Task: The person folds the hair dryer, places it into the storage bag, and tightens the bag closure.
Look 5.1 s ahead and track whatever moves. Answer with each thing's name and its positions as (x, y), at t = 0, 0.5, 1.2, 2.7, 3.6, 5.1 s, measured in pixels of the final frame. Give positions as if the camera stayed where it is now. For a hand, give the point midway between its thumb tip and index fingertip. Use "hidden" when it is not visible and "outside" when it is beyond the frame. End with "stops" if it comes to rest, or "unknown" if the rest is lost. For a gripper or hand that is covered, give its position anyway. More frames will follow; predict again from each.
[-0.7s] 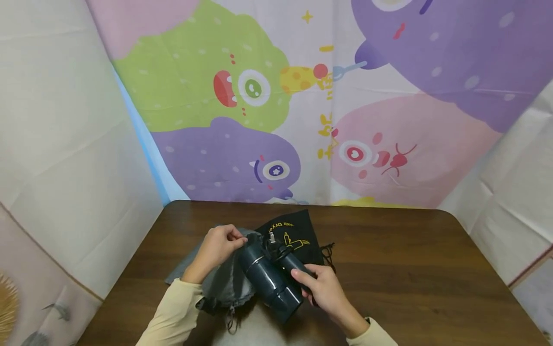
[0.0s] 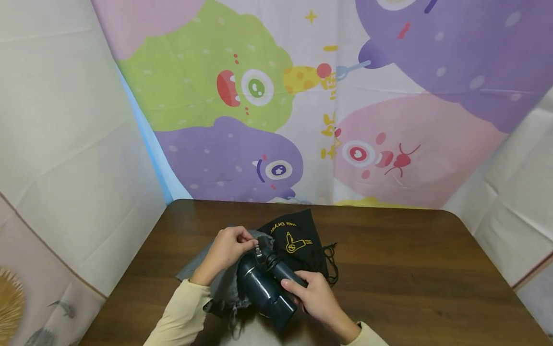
dark teal folding hair dryer: (268, 285) (266, 289) (264, 282) (252, 276) hidden hidden
gray drawstring storage bag: (221, 275) (227, 273) (224, 252) (242, 237) (233, 250) (237, 258)
left hand: (254, 239) (253, 240) (257, 235) (235, 262) (273, 247) (273, 263)
right hand: (279, 277) (275, 276) (273, 268) (267, 260) (259, 265) (248, 276)

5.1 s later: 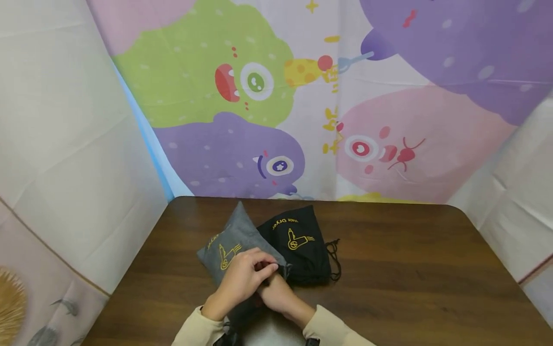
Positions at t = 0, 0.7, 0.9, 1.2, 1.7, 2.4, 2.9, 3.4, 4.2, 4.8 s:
gray drawstring storage bag: (238, 256) (240, 260) (240, 260) (241, 260) (241, 261) (240, 261) (241, 261) (242, 262) (246, 266) (246, 267)
left hand: (275, 261) (276, 259) (276, 259) (277, 260) (277, 261) (275, 261) (273, 262) (264, 276) (227, 302) (232, 318)
right hand: (249, 274) (272, 281) (279, 274) (284, 266) (278, 261) (277, 274) (279, 269) (285, 262) (289, 258) (289, 258)

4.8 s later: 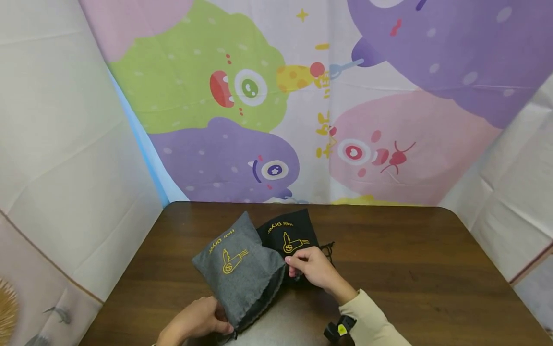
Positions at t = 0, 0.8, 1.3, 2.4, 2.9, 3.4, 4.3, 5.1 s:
gray drawstring storage bag: (241, 270) (240, 270) (240, 267) (240, 262) (241, 256) (240, 262) (237, 257) (234, 258)
left hand: (228, 323) (235, 329) (219, 316) (212, 300) (204, 304) (208, 299) (182, 263) (171, 264)
right hand: (284, 260) (283, 260) (285, 258) (289, 249) (303, 236) (296, 242) (288, 246) (306, 239)

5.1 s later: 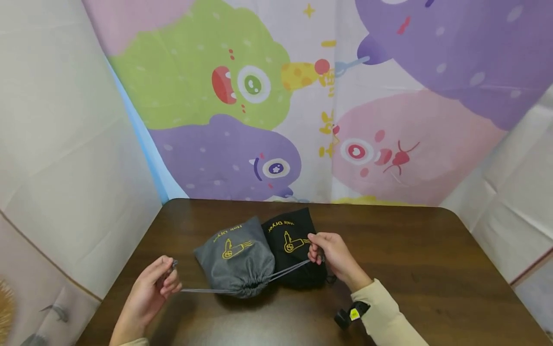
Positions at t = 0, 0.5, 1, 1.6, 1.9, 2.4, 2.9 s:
left hand: (171, 263) (201, 259) (224, 250) (226, 256) (222, 255) (205, 254) (184, 259)
right hand: (307, 239) (292, 235) (270, 241) (252, 256) (245, 259) (245, 251) (258, 237)

